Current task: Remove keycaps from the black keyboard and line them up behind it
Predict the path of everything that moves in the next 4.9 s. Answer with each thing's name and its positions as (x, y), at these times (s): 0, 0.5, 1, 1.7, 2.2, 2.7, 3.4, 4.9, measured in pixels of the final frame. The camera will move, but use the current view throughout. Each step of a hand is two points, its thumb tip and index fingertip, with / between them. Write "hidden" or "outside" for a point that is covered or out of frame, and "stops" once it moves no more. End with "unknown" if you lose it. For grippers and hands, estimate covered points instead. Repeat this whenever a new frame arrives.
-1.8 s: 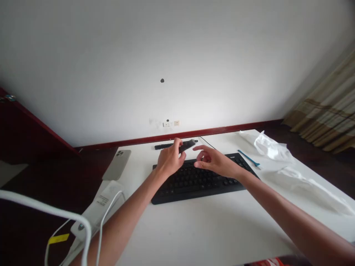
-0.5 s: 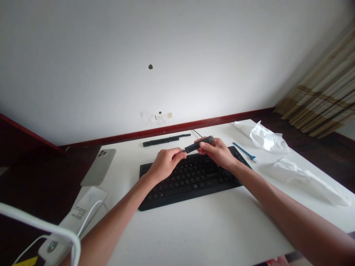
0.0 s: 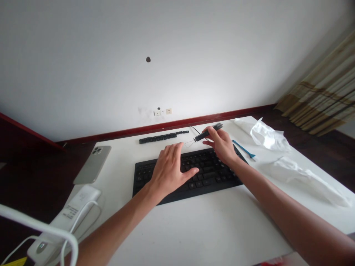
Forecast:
black keycap puller: (208, 132) (210, 132) (207, 134) (210, 145) (208, 143) (220, 130) (208, 132) (197, 141)
left hand: (197, 167)/(187, 144) (212, 197)/(203, 162) (210, 196)/(205, 167) stops
right hand: (209, 126)/(205, 133) (211, 126)/(208, 131) (207, 128)/(205, 132) (206, 154)/(209, 148) (206, 153)/(208, 149) (216, 124)/(210, 139) (200, 139)/(201, 135) (195, 152)/(191, 149)

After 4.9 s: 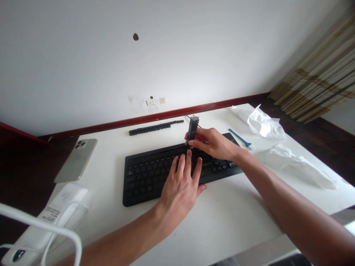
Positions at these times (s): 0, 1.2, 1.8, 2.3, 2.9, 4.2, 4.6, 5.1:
black keycap puller: (192, 130) (203, 137) (208, 129) (207, 127) (199, 140) (179, 124) (178, 124) (179, 127)
left hand: (204, 185)/(201, 158) (205, 184)/(200, 157) (205, 183)/(201, 158) (205, 183)/(202, 158) (173, 142)/(170, 147) (118, 127)/(121, 136) stops
right hand: (190, 143)/(186, 139) (191, 144)/(194, 150) (195, 129)/(205, 139) (196, 128)/(198, 137) (191, 149)/(190, 144) (178, 129)/(176, 128) (176, 128)/(179, 129) (176, 132)/(184, 134)

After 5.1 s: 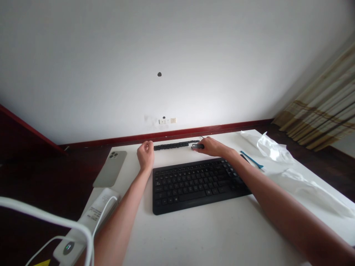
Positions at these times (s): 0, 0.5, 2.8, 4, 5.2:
black keycap puller: (197, 146) (196, 145) (210, 128) (226, 148) (226, 144)
left hand: (151, 143)/(151, 151) (151, 143)/(152, 150) (153, 143)/(153, 151) (158, 144)/(158, 151) (230, 201)/(225, 173)
right hand: (195, 150)/(202, 152) (194, 148)/(199, 152) (202, 131)/(202, 134) (222, 146)/(217, 152) (221, 145)/(220, 145)

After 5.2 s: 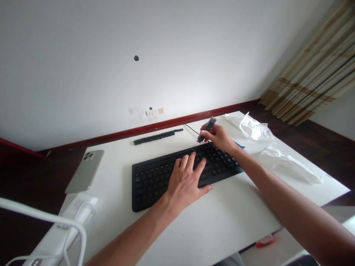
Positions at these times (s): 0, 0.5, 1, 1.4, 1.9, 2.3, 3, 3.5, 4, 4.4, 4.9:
black keycap puller: (206, 130) (205, 132) (203, 133) (197, 139) (203, 135) (204, 134) (202, 137) (204, 135) (210, 124) (198, 140) (134, 133)
right hand: (200, 131)/(201, 131) (198, 133)/(200, 135) (196, 140)/(197, 140) (193, 149)/(192, 149) (199, 142)/(196, 146) (200, 139)/(197, 143) (199, 141)/(195, 148) (201, 139)/(196, 143) (204, 127)/(199, 127) (192, 147)/(188, 142) (197, 157)/(193, 155)

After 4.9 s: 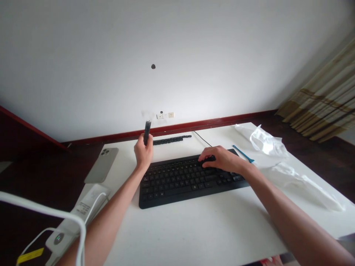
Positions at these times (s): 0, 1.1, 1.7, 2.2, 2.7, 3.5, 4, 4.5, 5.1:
black keycap puller: (146, 135) (131, 137) stops
black keycap: hidden (189, 154) (179, 155) (191, 144) (191, 144) (190, 144) (191, 146) (190, 145) (188, 144)
left hand: (151, 135)/(151, 138) (137, 138)/(139, 139) stops
right hand: (203, 164)/(200, 162) (198, 148)/(195, 149) (180, 156)/(178, 154) (193, 144)/(190, 145) (192, 146)/(191, 144) (192, 145)/(188, 145) (194, 143)/(189, 143) (193, 146)/(191, 147) (192, 147)/(191, 148)

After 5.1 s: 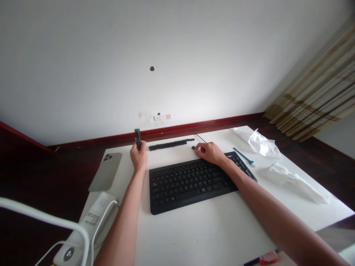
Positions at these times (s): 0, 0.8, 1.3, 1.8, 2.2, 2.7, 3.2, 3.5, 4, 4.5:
black keycap puller: (138, 140) (138, 140) (139, 140) (139, 140) (140, 140) (170, 143) (200, 152) (221, 143) (233, 145) (229, 149)
black keycap: (193, 148) (188, 142) stops
left hand: (144, 143)/(145, 143) (144, 143)/(145, 143) (145, 142)/(145, 143) (145, 142)/(146, 143) (145, 142)/(146, 143) (167, 150)/(167, 144) (193, 162)/(195, 151) (195, 163)/(198, 154) (227, 193)/(222, 165) (226, 186)/(221, 167)
right hand: (197, 151)/(196, 151) (195, 150)/(191, 145) (199, 150)/(192, 145) (198, 150)/(191, 144) (198, 150)/(191, 144) (189, 154)/(185, 144) (204, 152)/(198, 150) (225, 140)/(219, 141) (237, 138)/(230, 143) (232, 143)/(227, 146)

